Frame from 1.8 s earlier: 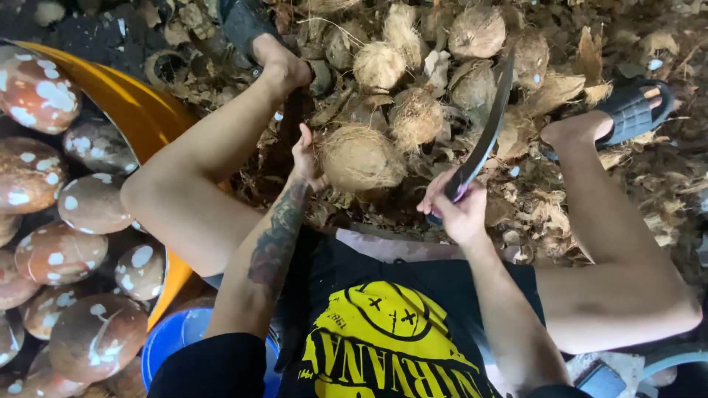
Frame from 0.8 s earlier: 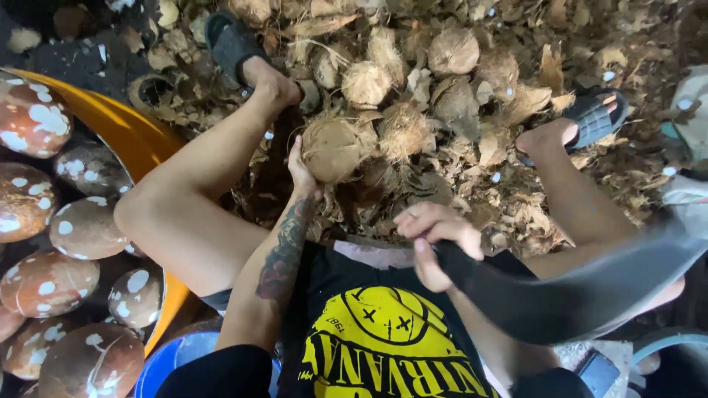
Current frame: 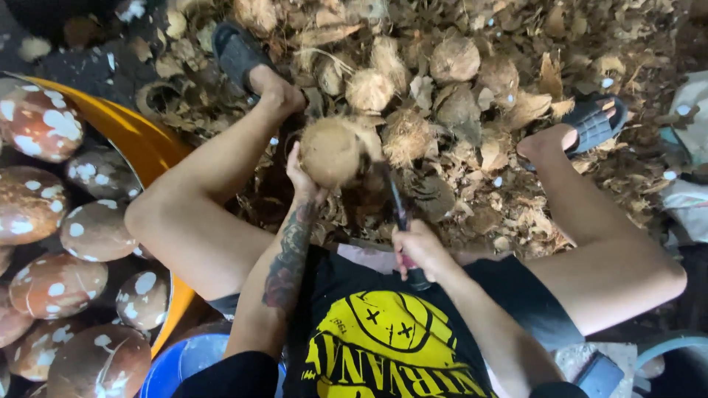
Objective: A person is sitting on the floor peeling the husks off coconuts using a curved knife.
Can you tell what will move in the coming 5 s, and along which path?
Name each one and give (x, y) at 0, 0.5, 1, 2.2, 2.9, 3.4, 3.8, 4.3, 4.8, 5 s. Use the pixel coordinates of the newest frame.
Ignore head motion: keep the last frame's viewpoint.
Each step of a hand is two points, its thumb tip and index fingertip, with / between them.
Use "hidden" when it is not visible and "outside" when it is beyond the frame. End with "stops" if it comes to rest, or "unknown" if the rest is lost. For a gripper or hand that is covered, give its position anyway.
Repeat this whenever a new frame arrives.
brown fibrous coconut: (332, 153) (329, 169) (348, 178) (400, 192) (363, 167) (395, 180) (376, 168) (373, 167) (366, 162) (364, 158)
curved knife: (396, 205) (432, 113) (428, 136) hidden (443, 127) stops
left hand: (294, 140)/(315, 135) (294, 144)/(324, 142) (323, 151)/(343, 159) (376, 186)/(398, 159) (344, 147)/(361, 161) (397, 195)/(402, 137) (339, 147)/(379, 152) (353, 140)/(367, 149) (340, 139)/(361, 142) (333, 140)/(357, 141)
right hand: (396, 245)/(398, 248) (418, 149)/(441, 137) (426, 170)/(433, 173) (528, 82)/(477, 98) (347, 168)/(351, 179) (488, 99)/(454, 135) (672, 61)/(650, 60) (369, 166)/(379, 165) (385, 159)/(389, 145) (367, 174)/(377, 154)

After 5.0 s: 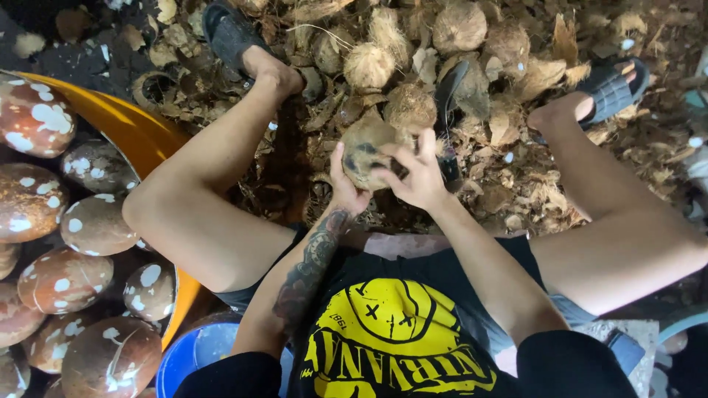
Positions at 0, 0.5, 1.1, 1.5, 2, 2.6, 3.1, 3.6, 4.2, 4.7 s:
brown fibrous coconut: (371, 154) (343, 148) (343, 158) (345, 153) (352, 162) (350, 160) (346, 157) (348, 153) (346, 149) (348, 155)
curved knife: (445, 114) (445, 114) (448, 110) (458, 131) (525, 306) (502, 328) (507, 342) (514, 298) (511, 328) (379, 187)
left hand: (337, 137)/(363, 137) (301, 137)/(333, 125) (312, 137)/(334, 136) (311, 130)/(339, 129) (321, 142)/(342, 143) (326, 143)/(341, 143) (323, 140)/(335, 140) (326, 138)/(336, 137) (323, 135)/(336, 134) (322, 141)/(337, 141)
right hand: (372, 170)/(381, 148) (513, 123)/(532, 123) (440, 166)/(448, 147) (448, 174)/(472, 163) (430, 263)/(443, 262) (405, 259)/(407, 261) (401, 259)/(403, 262) (407, 254)/(410, 260) (403, 252)/(401, 258) (385, 229)/(385, 235)

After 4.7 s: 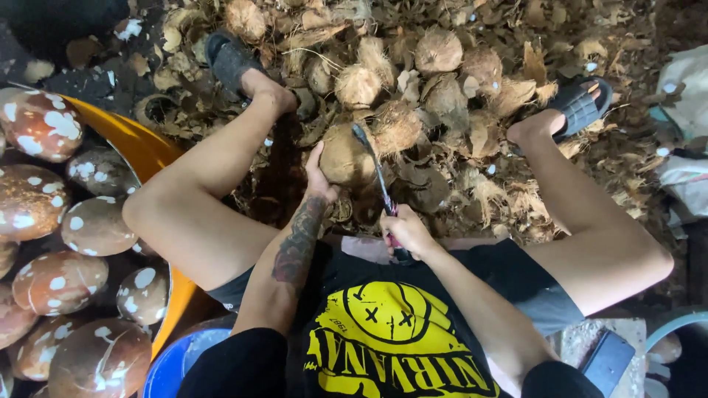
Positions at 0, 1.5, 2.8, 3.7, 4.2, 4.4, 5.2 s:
brown fibrous coconut: (346, 156) (346, 158) (389, 167) (395, 178) (348, 170) (296, 160) (34, 333)
curved knife: (381, 182) (440, 148) (443, 134) stops
left hand: (321, 141)/(335, 142) (336, 139)/(373, 136) (347, 169)/(376, 132) (364, 194)/(369, 134) (311, 190)/(312, 134) (261, 226)/(225, 137) outside
right hand: (382, 228)/(383, 234) (427, 189)/(438, 196) (370, 210)/(415, 133) (382, 218)/(425, 135) (332, 226)/(352, 130) (273, 233)/(272, 124) outside

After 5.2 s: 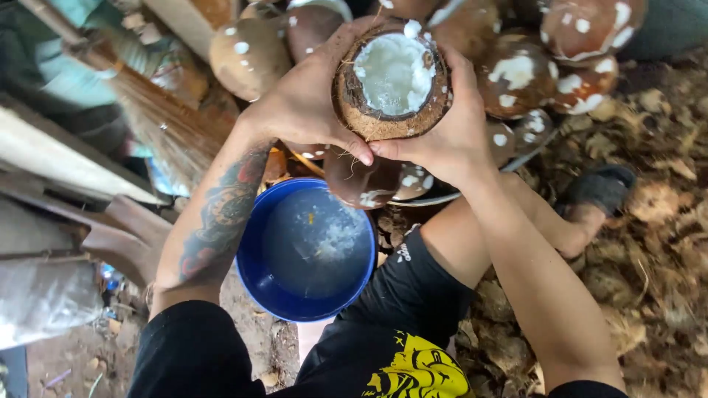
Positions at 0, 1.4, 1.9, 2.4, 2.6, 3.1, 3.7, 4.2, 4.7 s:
brown fibrous coconut: (392, 82) (350, 103) (337, 100) stops
small coconut shell cap: hidden hidden hidden hidden hidden hidden (501, 289) (586, 334) (635, 342)
left hand: (364, 159)/(382, 19) (335, 159)/(319, 52) (330, 148)/(300, 31) (520, 214)/(576, 128) (624, 280)/(680, 249) (506, 292)/(510, 290) (492, 287)/(497, 284) (564, 314)/(578, 312) (612, 316)/(637, 311)
right hand: (375, 147)/(432, 46) (338, 154)/(371, 55) (354, 150)/(381, 54) (632, 226)/outside outside (534, 348)/(531, 342) (547, 342)/(540, 332) (611, 368)/(616, 360) (652, 361)/(660, 365)

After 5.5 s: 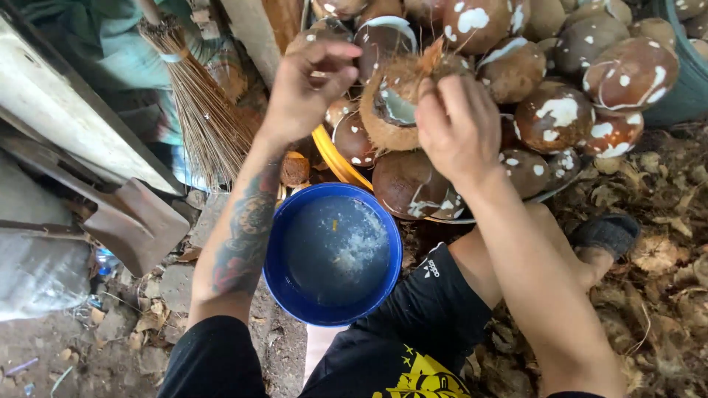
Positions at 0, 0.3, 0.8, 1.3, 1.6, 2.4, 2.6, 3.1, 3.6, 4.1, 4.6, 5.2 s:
brown fibrous coconut: (389, 115) (389, 115) (389, 115) (389, 115) (393, 93) (402, 97) (419, 91) (647, 158) outside outside outside (551, 210)
small coconut shell cap: (426, 75) (392, 74) (405, 86) (414, 69) (405, 68) (413, 75) (440, 69) outside outside outside outside (580, 202)
left hand: (353, 76)/(359, 52) (366, 89)/(369, 57) (381, 80)/(389, 64) (380, 49)/(387, 30) (395, 138)/(382, 41) (407, 147)/(393, 44) (418, 136)/(416, 34) (614, 224)/outside outside outside outside (554, 195)/(544, 179)
right hand: (425, 79)/(427, 89) (392, 108)/(390, 84) (387, 112)/(429, 55) (392, 74)/(429, 51) (393, 70)/(432, 47) (390, 90)/(436, 48) (427, 89)/(467, 41) outside outside outside outside (564, 208)/(582, 189)

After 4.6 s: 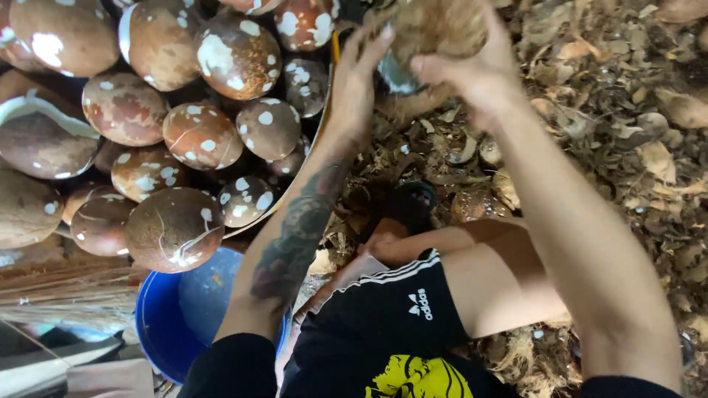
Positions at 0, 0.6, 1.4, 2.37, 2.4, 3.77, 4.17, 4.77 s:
brown fibrous coconut: (426, 46) (370, 119) (362, 133) (359, 128) (359, 128) (351, 121) (359, 119) (367, 122)
small coconut shell cap: (440, 24) (381, 114) (368, 130) (363, 128) (363, 128) (355, 121) (361, 116) (370, 117)
left hand: (384, 41)/(368, 26) (352, 129)/(340, 119) (349, 151)/(341, 160) (342, 152)/(335, 154) (340, 153)/(334, 153) (358, 145)/(331, 134) (378, 130)/(346, 112) outside
right hand: (414, 64)/outside (368, 132)/(371, 97) (352, 142)/(365, 120) (361, 112)/(363, 98) (360, 113)/(362, 99) (366, 113)/(368, 103) (420, 36)/(426, 18) outside

